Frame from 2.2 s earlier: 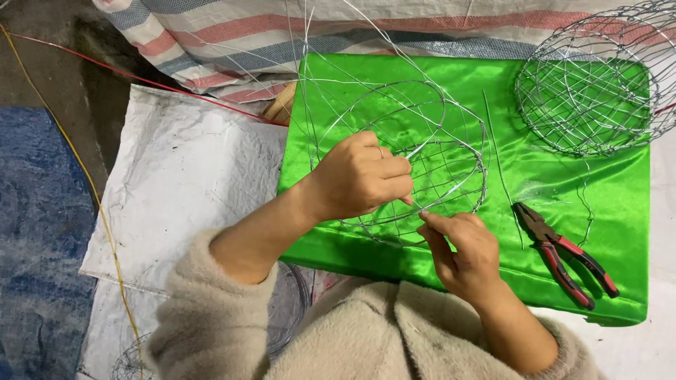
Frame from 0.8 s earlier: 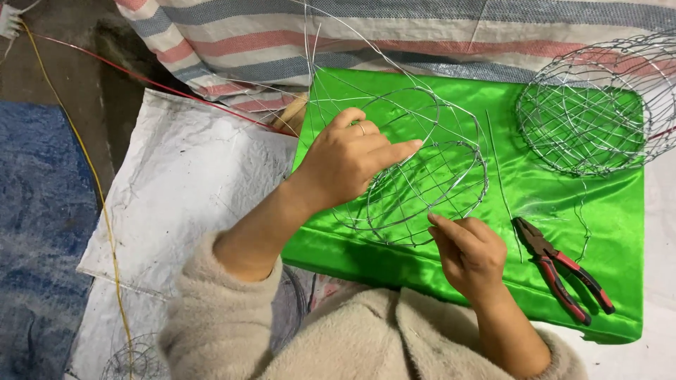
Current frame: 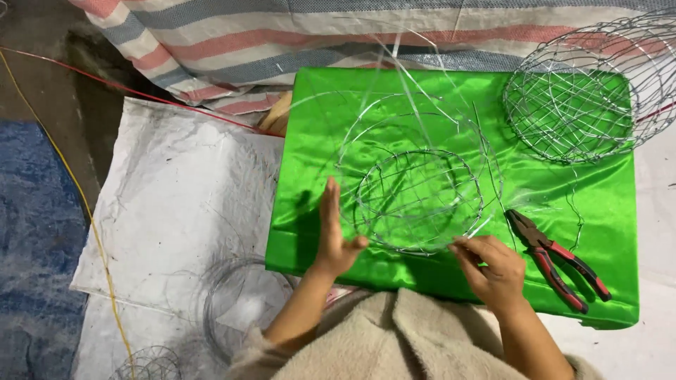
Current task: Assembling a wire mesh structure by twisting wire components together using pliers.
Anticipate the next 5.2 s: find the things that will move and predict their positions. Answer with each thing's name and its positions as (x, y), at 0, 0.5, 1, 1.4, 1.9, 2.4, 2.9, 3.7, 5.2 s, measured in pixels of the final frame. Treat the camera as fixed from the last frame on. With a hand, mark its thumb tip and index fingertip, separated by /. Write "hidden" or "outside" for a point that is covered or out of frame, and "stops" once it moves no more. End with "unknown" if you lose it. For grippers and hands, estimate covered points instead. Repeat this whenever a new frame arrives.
unfinished wire basket frame: (416, 179) (423, 187) (440, 187) (443, 186) (443, 175) (425, 182) (425, 186) (427, 191) (426, 203)
left hand: (365, 250)/(335, 185) (343, 222)/(329, 179) (376, 194)/(360, 165) (371, 188)/(351, 161) (358, 166)/(351, 135) (339, 157)/(349, 141) (378, 226)/(372, 135) (436, 65)/(475, 92) (352, 129)/(379, 123)
right hand: (455, 246)/(456, 241) (539, 205)/(539, 184) (510, 205)/(519, 181) (508, 206)/(523, 179) (519, 201)/(532, 165) (495, 209)/(510, 168) (496, 233)/(520, 191) (400, 264)/(400, 246) (508, 251)/(548, 225)

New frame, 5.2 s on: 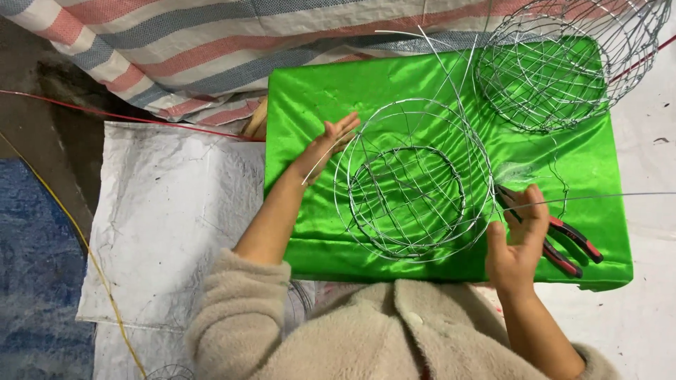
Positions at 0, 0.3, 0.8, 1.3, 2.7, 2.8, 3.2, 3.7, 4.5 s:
unfinished wire basket frame: (412, 186) (415, 184) (420, 175) (412, 183) (404, 157) (400, 148) (401, 140) (388, 139) (361, 112)
left hand: (328, 122)/(356, 113) (346, 130)/(369, 117) (334, 146)/(344, 129) (354, 160)/(359, 143) (352, 166)/(352, 136) (350, 164)/(351, 137) (328, 153)/(349, 140) (350, 206)/(317, 173) (333, 197)/(323, 171)
right hand: (496, 222)/(531, 191) (486, 216)/(495, 182) (515, 200)/(520, 163) (498, 193)/(504, 166) (495, 179)/(505, 148) (480, 187)/(496, 152) (445, 200)/(482, 158) (457, 178)/(462, 162) (467, 125)/(463, 118)

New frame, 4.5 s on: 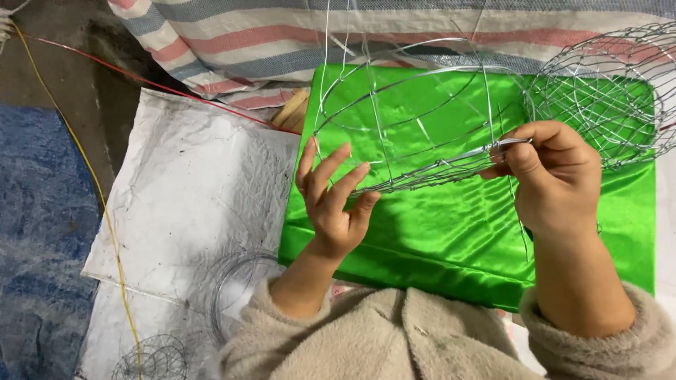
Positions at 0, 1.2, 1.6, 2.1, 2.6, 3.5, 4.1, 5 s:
unfinished wire basket frame: (414, 118) (453, 155) (422, 184) (432, 169) (455, 154) (468, 160) (463, 168) (466, 175)
red and black pliers: hidden (553, 258) (549, 263) (622, 304) (476, 287) (516, 316) (517, 327) (520, 331)
left hand: (373, 196)/(366, 169) (446, 234)/(434, 212) (390, 265)/(383, 232) (413, 246)/(401, 218) (443, 227)/(426, 199) (464, 237)/(452, 211) (457, 244)/(447, 218) (455, 253)/(450, 226)
right hand: (517, 149)/(513, 141) (563, 285)/(592, 268) (555, 288)/(562, 276) (588, 309)/(602, 281) (478, 308)/(453, 273) (530, 346)/(494, 334) (529, 360)/(503, 351) (529, 363)/(516, 357)

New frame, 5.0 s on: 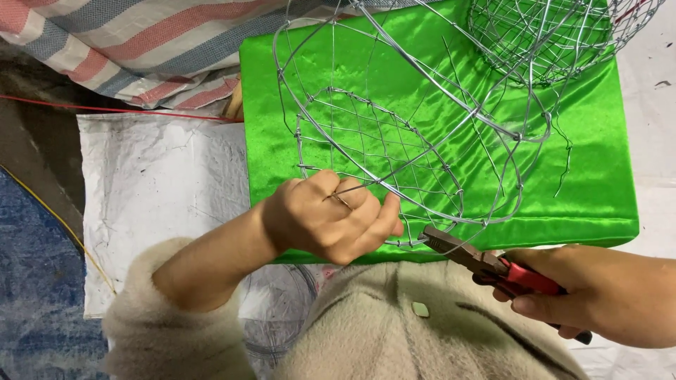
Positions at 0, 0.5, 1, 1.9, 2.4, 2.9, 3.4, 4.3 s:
unfinished wire basket frame: (399, 135) (397, 136) (390, 131) (403, 133) (398, 132) (389, 118) (368, 103) (363, 101)
red and black pliers: (502, 274) (498, 273) (489, 270) (493, 270) (483, 275) (486, 256) (491, 250) (478, 241)
left hand: (406, 225)/(396, 196) (404, 222)/(395, 199) (401, 215)/(388, 199) (393, 203)/(390, 211) (387, 197)/(381, 209) (405, 208)/(379, 186) (373, 185)/(360, 167) (396, 200)/(370, 181)
right hand: (513, 307)/(501, 303) (505, 303)/(513, 308) (488, 296)/(505, 308) (506, 301)/(525, 299) (483, 301)/(485, 297) (486, 288)/(492, 298) (507, 286)/(472, 272) (485, 273)/(471, 267)

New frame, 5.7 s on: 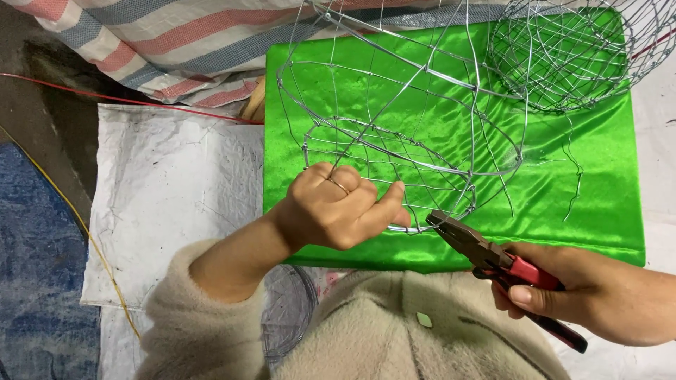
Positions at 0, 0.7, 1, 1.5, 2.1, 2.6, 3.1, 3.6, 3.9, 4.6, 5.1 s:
unfinished wire basket frame: (399, 121) (399, 122) (401, 119) (399, 118) (378, 91) (381, 94) (362, 99) (374, 122) (379, 131) (388, 134) (376, 113)
red and black pliers: (501, 264) (504, 264) (507, 268) (504, 267) (458, 212) (449, 220) (448, 229) (478, 248) (477, 264) (471, 265) (457, 232)
left hand: (420, 216)/(402, 188) (424, 215)/(404, 184) (422, 213)/(404, 186) (421, 208)/(403, 184) (414, 180)/(394, 164) (402, 177)/(386, 154) (384, 176)/(369, 159) (385, 215)/(381, 191) (375, 211)/(379, 197) (373, 209)/(388, 199) (393, 202)/(381, 173)
right hand: (508, 292)/(499, 303) (516, 293)/(484, 288) (520, 299)/(484, 287) (509, 297)/(499, 303) (448, 237)/(434, 208) (445, 247)/(430, 200) (451, 262)/(425, 221) (489, 275)/(467, 276) (487, 292)/(471, 295) (471, 286)/(476, 300) (457, 258)/(451, 252)

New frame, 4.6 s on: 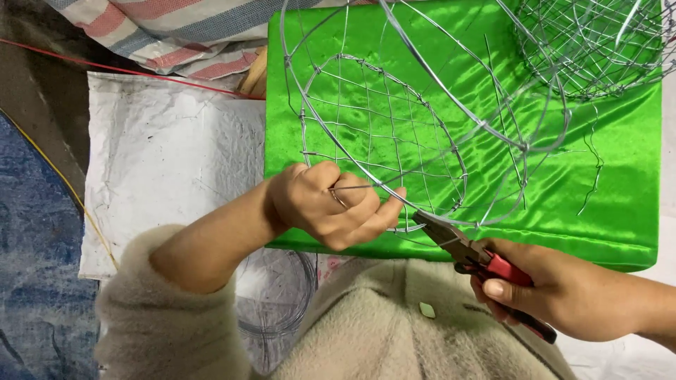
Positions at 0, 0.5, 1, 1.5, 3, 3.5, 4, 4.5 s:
unfinished wire basket frame: (407, 121) (393, 96) (401, 85) (397, 82) (431, 141) (428, 105) stops
red and black pliers: (482, 262) (470, 227) (468, 200) (510, 208) (548, 200) (544, 174) (544, 168) (554, 162)
left hand: (386, 203)/(402, 193) (407, 195)/(396, 164) (413, 176)/(405, 155) (405, 155)/(395, 139) (453, 240)/(445, 223) (455, 194)/(443, 181) (442, 193)/(433, 172) (441, 189)/(436, 183)
right hand: (481, 283)/(485, 297) (469, 255)/(461, 246) (458, 229)/(464, 185) (499, 237)/(484, 194) (525, 213)/(530, 182) (522, 191)/(524, 151) (523, 182)/(525, 146) (535, 178)/(536, 142)

